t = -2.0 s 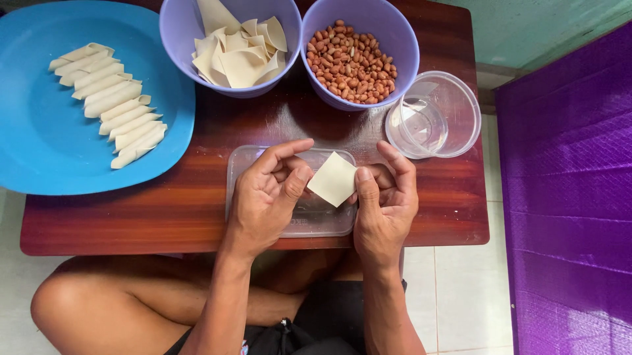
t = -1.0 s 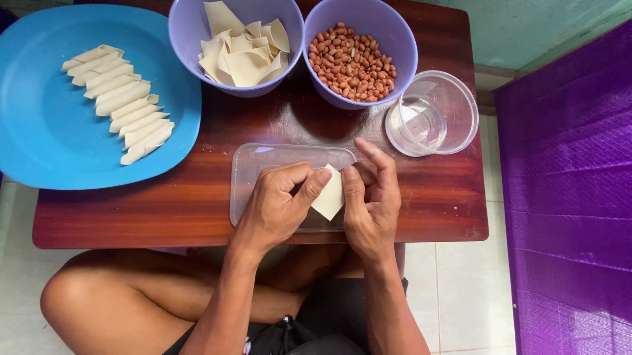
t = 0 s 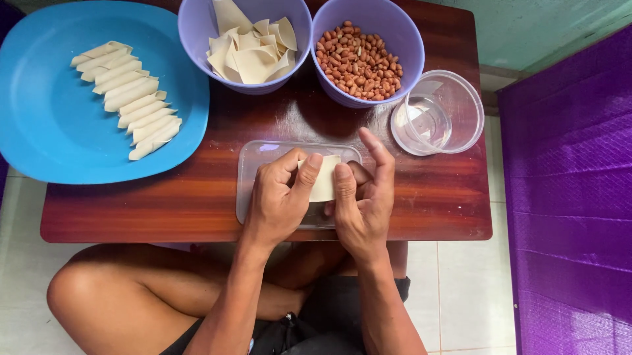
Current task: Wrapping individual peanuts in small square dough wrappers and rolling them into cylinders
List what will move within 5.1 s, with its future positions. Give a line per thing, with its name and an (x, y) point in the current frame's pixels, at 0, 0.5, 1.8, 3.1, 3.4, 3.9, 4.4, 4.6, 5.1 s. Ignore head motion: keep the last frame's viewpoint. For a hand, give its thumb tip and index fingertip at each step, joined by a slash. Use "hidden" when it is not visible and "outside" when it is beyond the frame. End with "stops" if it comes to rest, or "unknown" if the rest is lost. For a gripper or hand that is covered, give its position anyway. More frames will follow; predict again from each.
small square dough wrapper: (321, 178) (321, 193) (316, 179) (312, 185) (317, 173) (316, 175) (315, 179) (319, 179) (316, 173)
left hand: (315, 154)/(308, 187) (320, 158)/(315, 185) (327, 183)/(329, 180) (312, 169)/(318, 160) (302, 163)/(303, 162) (313, 169)/(314, 150) (306, 166)/(312, 161) (307, 167)/(311, 163) (302, 162)/(307, 158)
right hand: (343, 168)/(365, 131) (343, 170)/(362, 134) (331, 185)/(387, 143) (327, 178)/(360, 138) (328, 174)/(375, 135) (338, 172)/(373, 139) (331, 171)/(367, 137) (347, 165)/(370, 136) (317, 180)/(361, 135)

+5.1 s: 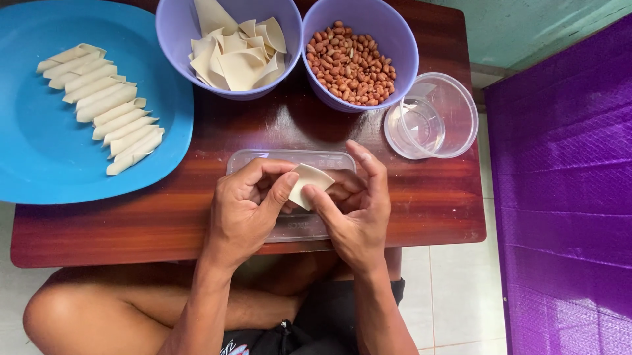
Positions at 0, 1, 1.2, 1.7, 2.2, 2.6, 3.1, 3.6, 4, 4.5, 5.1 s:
small square dough wrapper: (309, 185) (304, 189) (310, 188) (303, 186) (308, 185) (307, 184) (306, 197) (300, 201) (309, 203) (328, 208) (311, 209)
left hand: (294, 175)/(300, 170) (289, 167)/(292, 193) (295, 172)/(304, 188) (290, 169)/(307, 182) (294, 173)/(309, 181) (263, 163)/(276, 156) (285, 203)/(289, 172) (290, 205)/(287, 178) (305, 187)/(306, 183) (323, 174)/(333, 158) (291, 165)/(296, 149)
right hand: (311, 192)/(355, 143) (317, 188)/(357, 145) (339, 177)/(364, 143) (325, 183)/(359, 145) (330, 179)/(359, 144) (329, 182)/(360, 143) (329, 197)/(343, 170) (327, 211)/(331, 189) (322, 215)/(353, 177) (349, 211)/(369, 178) (340, 200)/(359, 164)

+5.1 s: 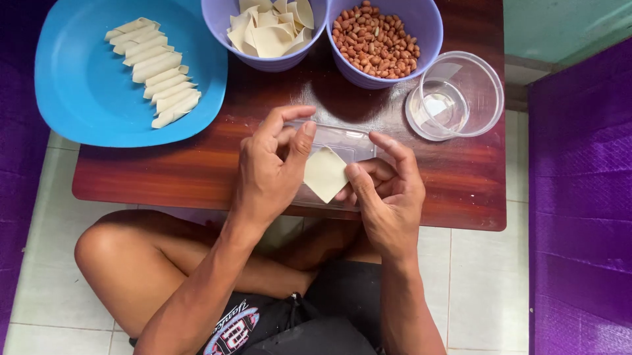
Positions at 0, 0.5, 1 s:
small square dough wrapper: (326, 174) (324, 161) (318, 163)
left hand: (308, 125)/(316, 113) (308, 171)/(306, 149) (312, 175)/(309, 154)
right hand: (354, 167)/(376, 134) (334, 175)/(337, 152) (325, 179)/(330, 153)

